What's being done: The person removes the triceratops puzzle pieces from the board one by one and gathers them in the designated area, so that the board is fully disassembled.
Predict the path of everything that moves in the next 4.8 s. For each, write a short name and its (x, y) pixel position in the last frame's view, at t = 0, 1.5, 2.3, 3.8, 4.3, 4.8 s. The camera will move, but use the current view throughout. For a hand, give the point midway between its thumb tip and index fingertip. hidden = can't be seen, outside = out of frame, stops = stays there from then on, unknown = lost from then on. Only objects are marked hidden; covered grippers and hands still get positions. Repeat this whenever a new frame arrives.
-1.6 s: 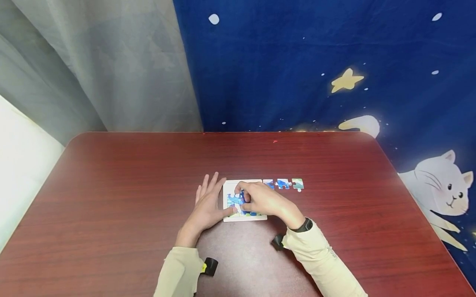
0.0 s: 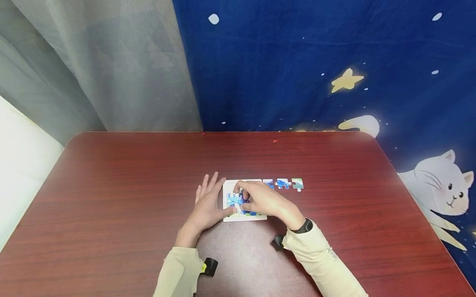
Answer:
light blue puzzle piece: (234, 199) (233, 200) (246, 187) (273, 193) stops
right hand: (233, 201) (233, 198) (249, 183) (276, 192) (274, 195) (273, 196)

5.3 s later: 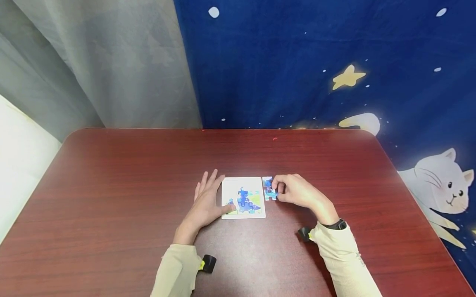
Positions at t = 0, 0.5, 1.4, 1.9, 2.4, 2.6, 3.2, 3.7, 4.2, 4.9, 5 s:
right hand: (273, 194) (273, 195) (250, 196) (247, 198) (244, 198) stops

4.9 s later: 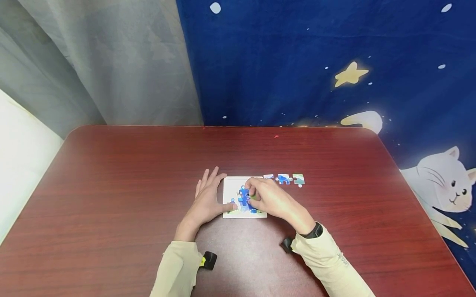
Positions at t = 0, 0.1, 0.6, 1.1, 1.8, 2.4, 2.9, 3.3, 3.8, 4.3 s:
dark blue puzzle piece: (244, 195) (244, 195) (254, 188) (272, 184) (285, 185) (287, 191) stops
right hand: (243, 196) (243, 196) (255, 189) (271, 182) (286, 186) (290, 190) (289, 193) (289, 193) stops

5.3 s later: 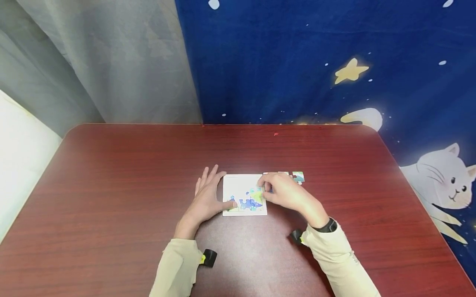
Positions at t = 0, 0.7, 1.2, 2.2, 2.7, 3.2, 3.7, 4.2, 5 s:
green and pale blue puzzle piece: (257, 194) (256, 195) (257, 193) (262, 188) (276, 183) (287, 180) (296, 184) (301, 185) (301, 190)
right hand: (259, 190) (255, 195) (254, 195) (262, 190) (276, 185) (287, 183) (296, 186) (302, 187) (303, 191)

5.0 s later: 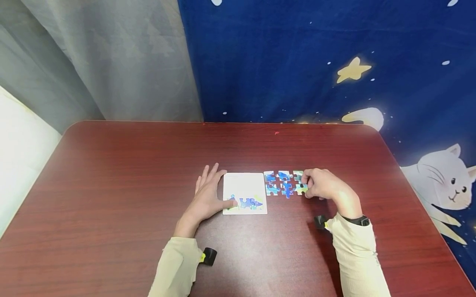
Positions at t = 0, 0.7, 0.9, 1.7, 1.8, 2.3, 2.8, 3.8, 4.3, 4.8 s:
right hand: (303, 190) (304, 190) (305, 188) (302, 181) (298, 180) (244, 200) (232, 205) stops

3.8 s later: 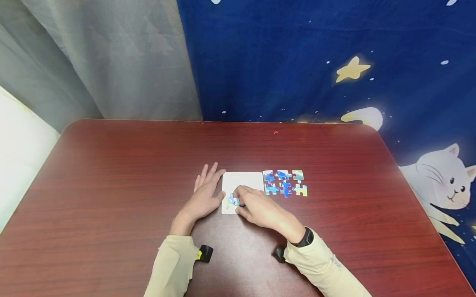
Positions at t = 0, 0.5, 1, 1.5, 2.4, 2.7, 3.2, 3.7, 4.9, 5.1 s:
green and blue corner puzzle piece: (232, 202) (232, 202) (231, 202) (232, 202) (271, 188) (276, 205) stops
right hand: (232, 204) (232, 204) (231, 202) (230, 203) (273, 193) (277, 205) (274, 208) stops

